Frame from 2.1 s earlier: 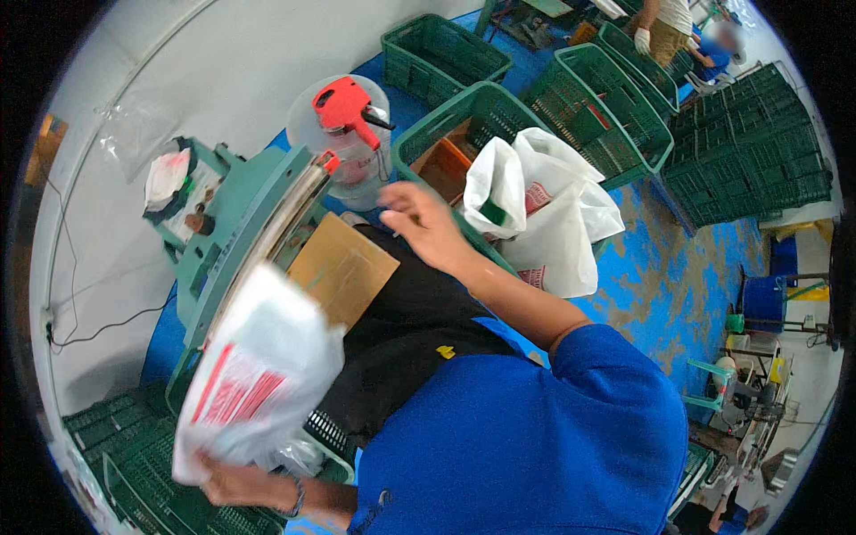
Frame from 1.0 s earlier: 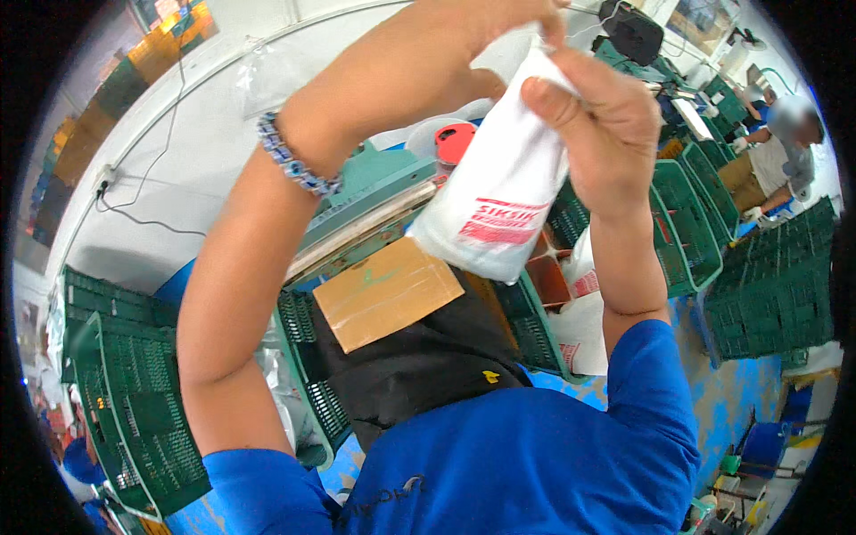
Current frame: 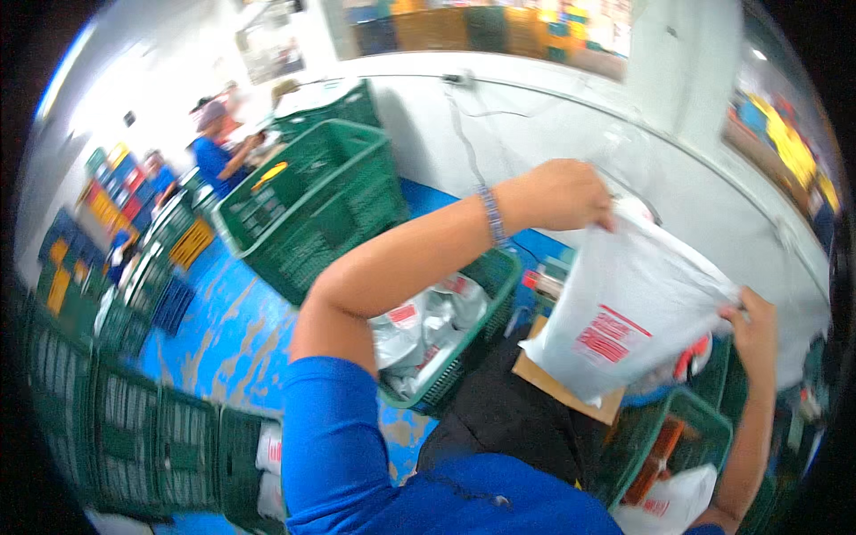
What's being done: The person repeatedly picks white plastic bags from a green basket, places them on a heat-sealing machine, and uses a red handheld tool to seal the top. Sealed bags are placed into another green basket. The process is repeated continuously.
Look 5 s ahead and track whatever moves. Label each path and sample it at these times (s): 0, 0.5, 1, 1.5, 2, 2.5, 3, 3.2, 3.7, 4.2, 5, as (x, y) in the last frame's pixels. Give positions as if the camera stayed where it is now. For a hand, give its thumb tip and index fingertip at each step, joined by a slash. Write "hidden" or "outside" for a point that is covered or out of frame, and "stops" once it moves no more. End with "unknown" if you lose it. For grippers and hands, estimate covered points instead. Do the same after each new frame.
white plastic bag with red print: (626, 305) (616, 310) (618, 312) (629, 291) (582, 351) (588, 330) (565, 353) (574, 357) stops
left hand: (605, 224)/(595, 222) (598, 246)/(601, 229) (573, 281)/(575, 281) (561, 271)/(558, 274) (544, 330)/(543, 339) (549, 280)/(551, 287) (527, 305)/(528, 309) (534, 312)/(536, 316) (538, 301)/(539, 307) (544, 293)/(543, 295) (534, 328)/(536, 333)
right hand: (727, 310)/(737, 311) (707, 304)/(721, 277) (676, 330)/(673, 324) (694, 331)/(682, 337) (630, 364)/(623, 368) (647, 326)/(640, 329) (628, 345)/(623, 348) (634, 347)/(630, 349) (636, 342)/(632, 344) (636, 344)/(630, 345) (632, 373)/(621, 374)

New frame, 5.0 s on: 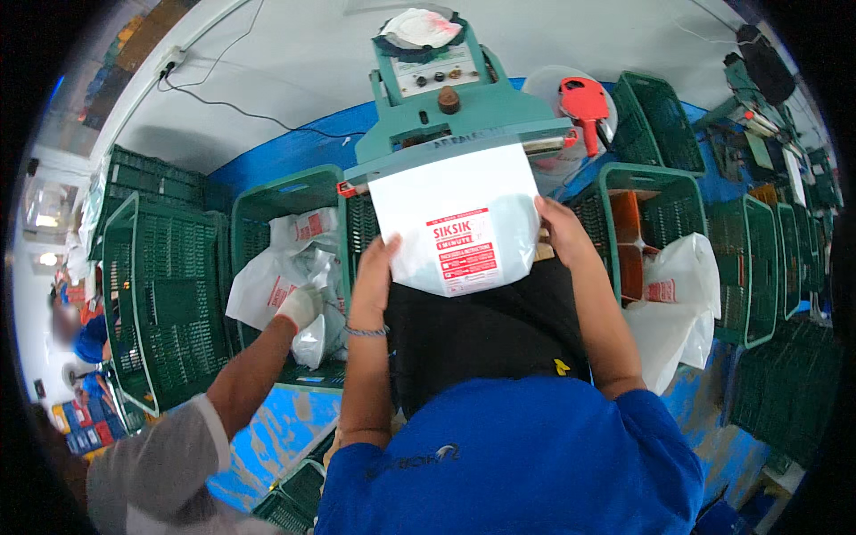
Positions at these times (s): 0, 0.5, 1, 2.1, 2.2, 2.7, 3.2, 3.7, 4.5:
white plastic bag with red print: (457, 221) (450, 188) (457, 206) (471, 214) (472, 221) (469, 221) (473, 218) (473, 213) (465, 212)
red handheld labeling gun: (583, 104) (582, 88) (605, 105) (594, 97) (579, 98) (564, 93) stops
left hand: (392, 232)/(402, 230) (372, 186)/(376, 179) (381, 194)/(389, 196) (467, 255)/(430, 236) (466, 258)/(436, 239) (457, 252)/(441, 240) (467, 255)/(452, 240) (464, 250)/(441, 234) (460, 248)/(444, 232)
right hand: (538, 197)/(527, 200) (587, 117)/(602, 115) (603, 161)/(602, 149) (597, 132)/(615, 127) (581, 129)/(603, 119) (560, 217)/(574, 200) (491, 254)/(514, 222) (490, 252)/(511, 219) (488, 248)/(508, 217)

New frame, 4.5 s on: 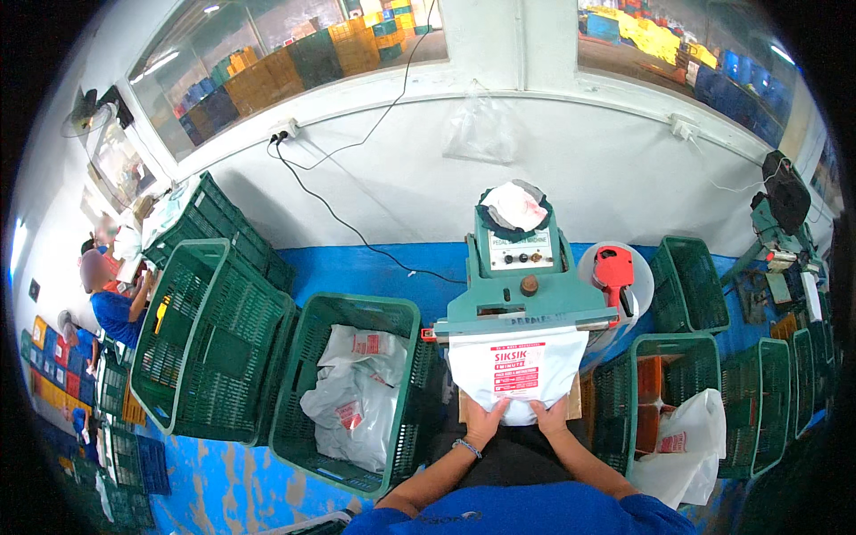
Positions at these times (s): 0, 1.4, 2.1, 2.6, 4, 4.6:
left hand: (507, 399)/(496, 384) (506, 405)/(489, 387) (505, 406)/(491, 392) (506, 404)/(493, 390) (503, 413)/(491, 392) (438, 327)/(441, 327)
right hand: (529, 403)/(550, 379) (527, 405)/(550, 377) (526, 409)/(551, 379) (524, 406)/(546, 377) (607, 331)/(596, 328) (571, 351)/(567, 349)

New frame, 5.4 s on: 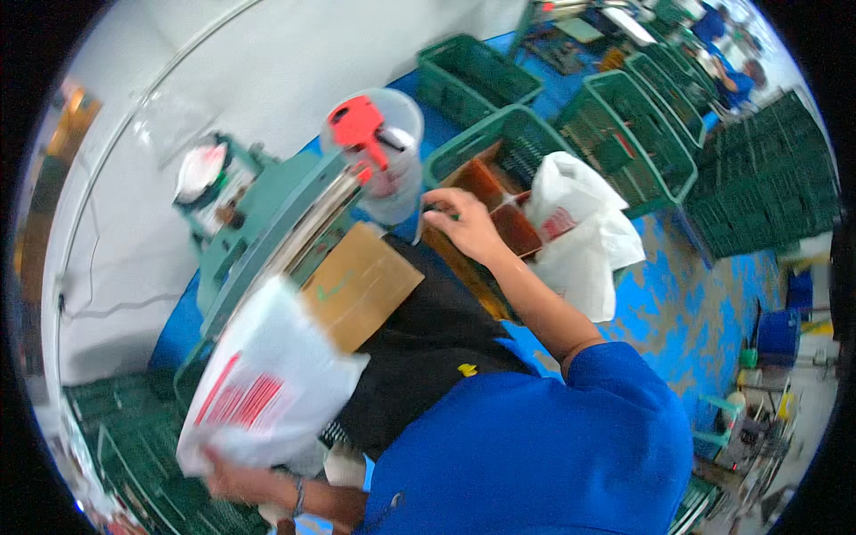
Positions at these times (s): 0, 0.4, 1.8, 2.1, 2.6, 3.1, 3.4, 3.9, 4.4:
white plastic bag with red print: (261, 385) (246, 460) (229, 507) (229, 507) hidden hidden hidden hidden hidden
white plastic bag with red print: (578, 207) (584, 199) (260, 311) (210, 356) (260, 315) (266, 283) (274, 275) (321, 295) (331, 303)
left hand: (209, 438)/(215, 440) (260, 478)/(255, 485) (194, 340)/(195, 334) (131, 374)/(155, 376) (184, 362)/(194, 351) (233, 347)/(245, 345) (232, 329)/(235, 328) (277, 336)/(283, 328) (269, 325)/(273, 324)
right hand: (434, 213)/(435, 199) (567, 180)/(562, 169) (345, 191)/(345, 174) (310, 120)/(306, 118) (309, 212)/(305, 196) (337, 189)/(330, 191) (337, 186)/(338, 198) (365, 237)/(360, 238) (353, 223)/(358, 229)

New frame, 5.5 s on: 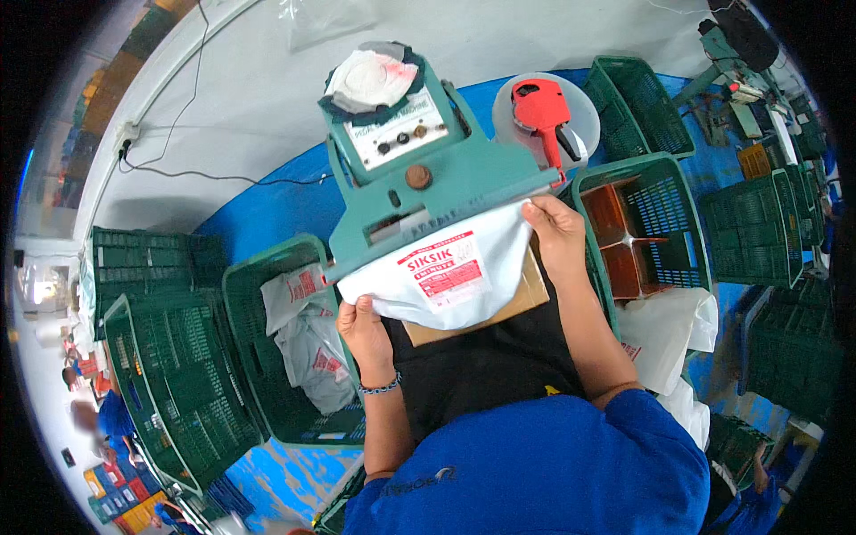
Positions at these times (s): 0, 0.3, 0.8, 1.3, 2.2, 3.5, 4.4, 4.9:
red handheld labeling gun: (540, 110) (538, 108) (636, 162) (568, 332) (549, 109) stops
left hand: (365, 297)/(368, 288) (366, 284)/(370, 276) (369, 277)/(373, 268) (364, 270)/(368, 261) (374, 290)/(379, 278) (454, 314)/(434, 296) (458, 319)/(439, 299) (456, 308)/(435, 288)
right hand: (526, 211)/(523, 216) (548, 143)/(569, 131) (608, 222)/(605, 200) (589, 377)/(597, 366) (573, 221)/(593, 196) (481, 308)/(500, 267) (486, 310)/(505, 267) (509, 292)/(516, 255)

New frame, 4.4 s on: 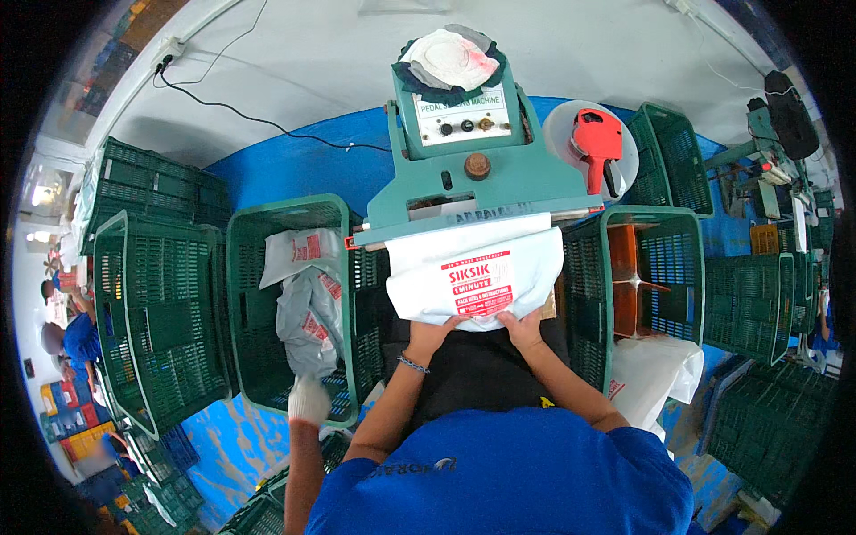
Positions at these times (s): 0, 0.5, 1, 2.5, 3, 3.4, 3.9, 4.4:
white plastic bag with red print: (475, 274) (476, 280) (476, 275) (485, 305) (400, 412) (400, 412) hidden hidden
white plastic bag with red print: (651, 374) (651, 374) (651, 374) (651, 374) (647, 375) (650, 372) (711, 452) (545, 305)
left hand: (464, 317)/(450, 293) (467, 306)/(451, 281) (467, 305)/(449, 281) (384, 312)/(375, 320) (193, 358)/(188, 347) (271, 339)/(272, 324) (697, 433)/(722, 405) (441, 265)/(436, 253)
right hand: (495, 314)/(521, 278) (524, 302)/(537, 269) (555, 208)/(559, 187) (571, 271)/(554, 259) (651, 373)/(667, 378) (658, 355)/(653, 369) (728, 438)/(743, 434) (647, 312)/(658, 304)

